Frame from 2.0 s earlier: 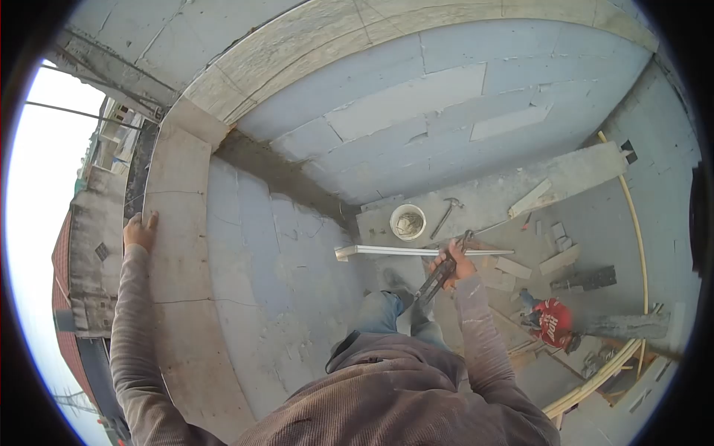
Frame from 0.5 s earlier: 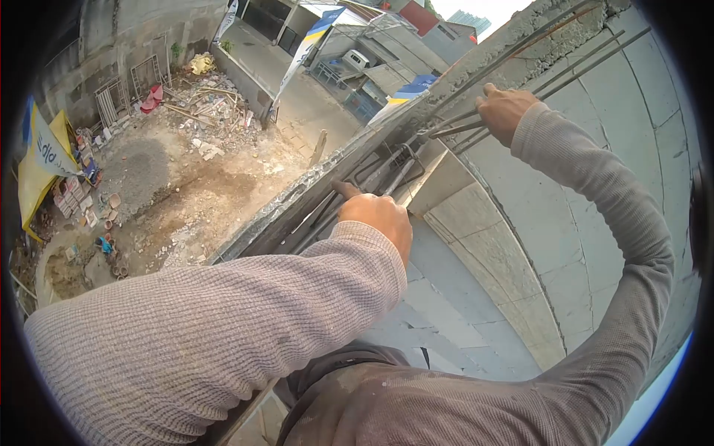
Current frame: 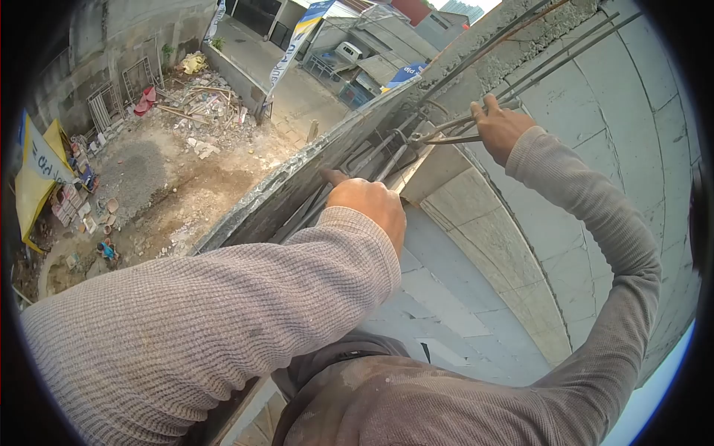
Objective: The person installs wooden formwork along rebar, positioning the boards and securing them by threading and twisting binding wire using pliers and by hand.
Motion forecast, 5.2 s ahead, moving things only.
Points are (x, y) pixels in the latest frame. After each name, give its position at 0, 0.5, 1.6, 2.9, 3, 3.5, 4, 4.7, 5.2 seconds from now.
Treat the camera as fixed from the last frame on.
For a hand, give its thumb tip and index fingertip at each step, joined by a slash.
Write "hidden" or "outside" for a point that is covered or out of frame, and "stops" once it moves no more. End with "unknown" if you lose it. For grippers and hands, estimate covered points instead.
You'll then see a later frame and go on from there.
long steel pincer pliers: (448, 133) (451, 134) (450, 132) (446, 127) (441, 121) (453, 139) (435, 107) (450, 127) (453, 137)
right hand: (498, 132)/(482, 106) (495, 132)/(480, 100) (496, 139)/(478, 99) (478, 109)/(488, 107) (465, 98)/(481, 95) (496, 139)/(498, 134) (470, 75)/(464, 72) (486, 134)/(482, 118) (489, 139)/(499, 135)

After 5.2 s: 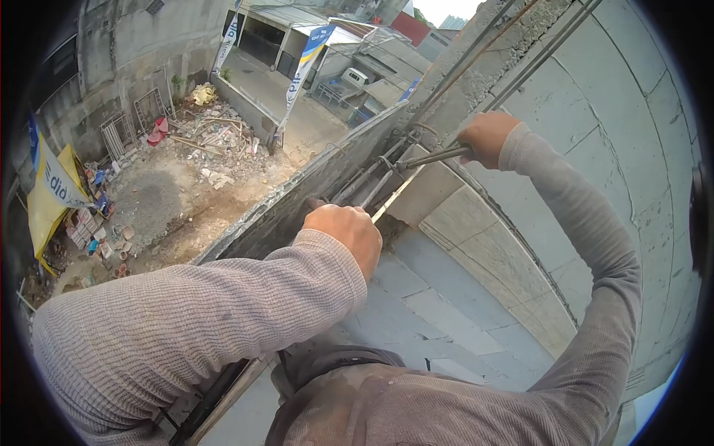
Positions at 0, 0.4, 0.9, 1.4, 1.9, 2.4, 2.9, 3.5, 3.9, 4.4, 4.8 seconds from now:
long steel pincer pliers: (436, 157) (438, 137) (481, 152) (418, 102) (418, 32) (442, 41) (441, 32) (432, 48) (402, 61) (350, 118) (349, 127)
left hand: (354, 247)/(343, 233) (349, 244)/(336, 232) (368, 249)/(342, 226) (475, 10)/(434, 37) unknown
right hand: (472, 155)/(481, 150) (457, 112)/(459, 110) (485, 171)/(483, 193) (441, 137)/(437, 126) (410, 176)/(401, 171) (401, 166)/(400, 170) (398, 172)/(400, 165) (389, 175)/(384, 169) (405, 144)/(402, 137) (414, 169)/(403, 165) (414, 172)/(400, 164)

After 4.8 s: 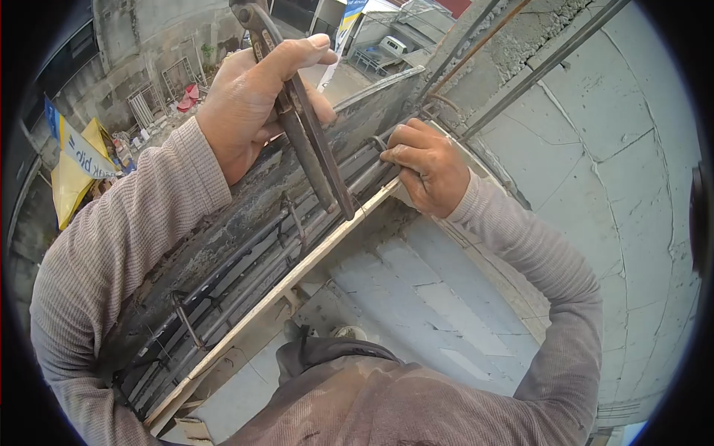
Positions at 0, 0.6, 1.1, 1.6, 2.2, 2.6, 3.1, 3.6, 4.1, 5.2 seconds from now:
long steel pincer pliers: (295, 111) (278, 79) (473, 78) (423, 112) (400, 107) (394, 111) (380, 109) (418, 94) (409, 103) (419, 118)
left hand: (321, 33)/(331, 61) (290, 20)/(307, 46) (296, 52)/(276, 56) (294, 55)/(280, 69) (297, 62)/(282, 72) (299, 63)/(279, 72) (307, 93)/(283, 86) (303, 73)/(296, 91) (299, 74)/(295, 87) (302, 74)/(299, 92)
right hand: (411, 162)/(392, 151) (260, 145)/(308, 100) (530, 78)/(532, 77) (483, 122)/(475, 111) (451, 97)/(453, 97) (438, 91)/(446, 82) (443, 84)/(433, 74) (460, 60)/(469, 49) (474, 96)/(462, 81) (493, 122)/(445, 92)

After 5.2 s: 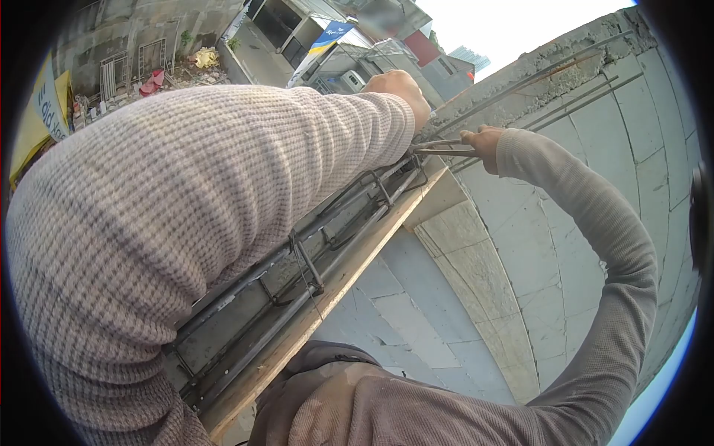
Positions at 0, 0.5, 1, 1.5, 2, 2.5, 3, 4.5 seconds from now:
long steel pincer pliers: (446, 148) (444, 143) (444, 143) (445, 144) (446, 140) (449, 151) (458, 135) (447, 129)
left hand: (426, 96)/(403, 105) (424, 98)/(404, 104) (416, 107)/(406, 103) (421, 109)/(408, 104) (421, 96)/(405, 104) (425, 96)/(405, 105) (422, 101)/(405, 105) (417, 93)/(406, 103)
right hand: (496, 159)/(465, 135) (497, 157)/(462, 122) (496, 155)/(471, 133) (497, 158)/(476, 133) (471, 131)/(473, 121) (474, 165)/(493, 170) (488, 126)/(499, 129) (490, 131)/(467, 126)

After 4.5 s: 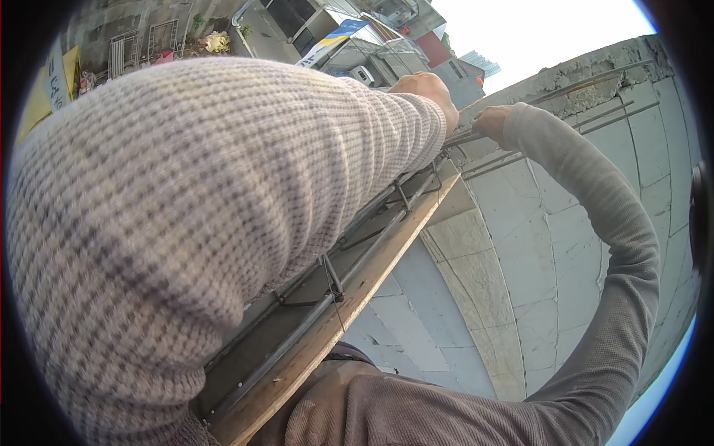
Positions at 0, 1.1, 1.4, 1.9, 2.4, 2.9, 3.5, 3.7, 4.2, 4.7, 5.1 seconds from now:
long steel pincer pliers: (464, 136) (466, 139) (468, 139) (466, 136) (467, 153) (469, 154) (459, 145) (457, 142) (458, 139) (456, 134) (452, 137)
right hand: (507, 143)/(485, 135) (481, 129)/(479, 125) (478, 126)/(481, 121) (479, 127)/(483, 121) (495, 156)/(494, 154) (495, 162)/(499, 158) (500, 148)/(496, 148) (496, 137)/(489, 138) (494, 140)/(494, 133) (490, 126)/(474, 121) (489, 119)/(479, 119)

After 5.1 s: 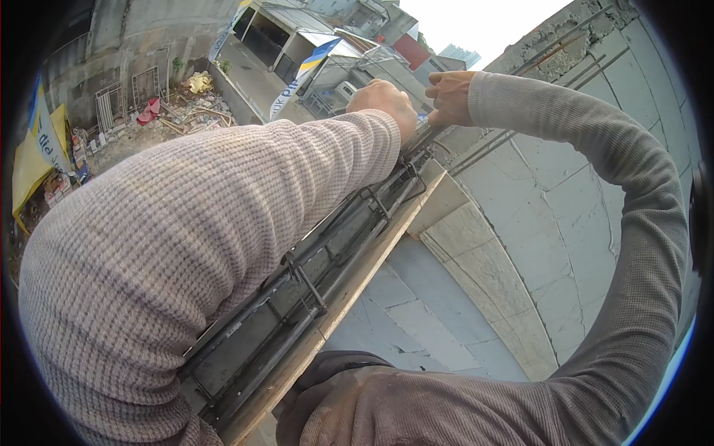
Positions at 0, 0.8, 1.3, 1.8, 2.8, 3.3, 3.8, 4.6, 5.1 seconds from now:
long steel pincer pliers: (426, 137) (441, 164) (489, 158) (442, 296) (496, 261) (452, 147) (432, 145) (427, 141) (429, 161)
left hand: (414, 108)/(385, 105) (408, 111)/(388, 105) (410, 114)/(404, 115) (426, 138)/(425, 142) (415, 135)/(411, 133) (390, 115)/(387, 114) (394, 116)/(387, 117) (393, 104)/(380, 101) (392, 105)/(379, 102)
right hand: (459, 111)/(449, 113) (470, 178)/(460, 169) (489, 180)/(483, 186) (439, 301)/(427, 303) (500, 285)/(485, 278) (493, 146)/(492, 149) (471, 130)/(458, 131) (459, 123)/(455, 122) (459, 172)/(460, 168)

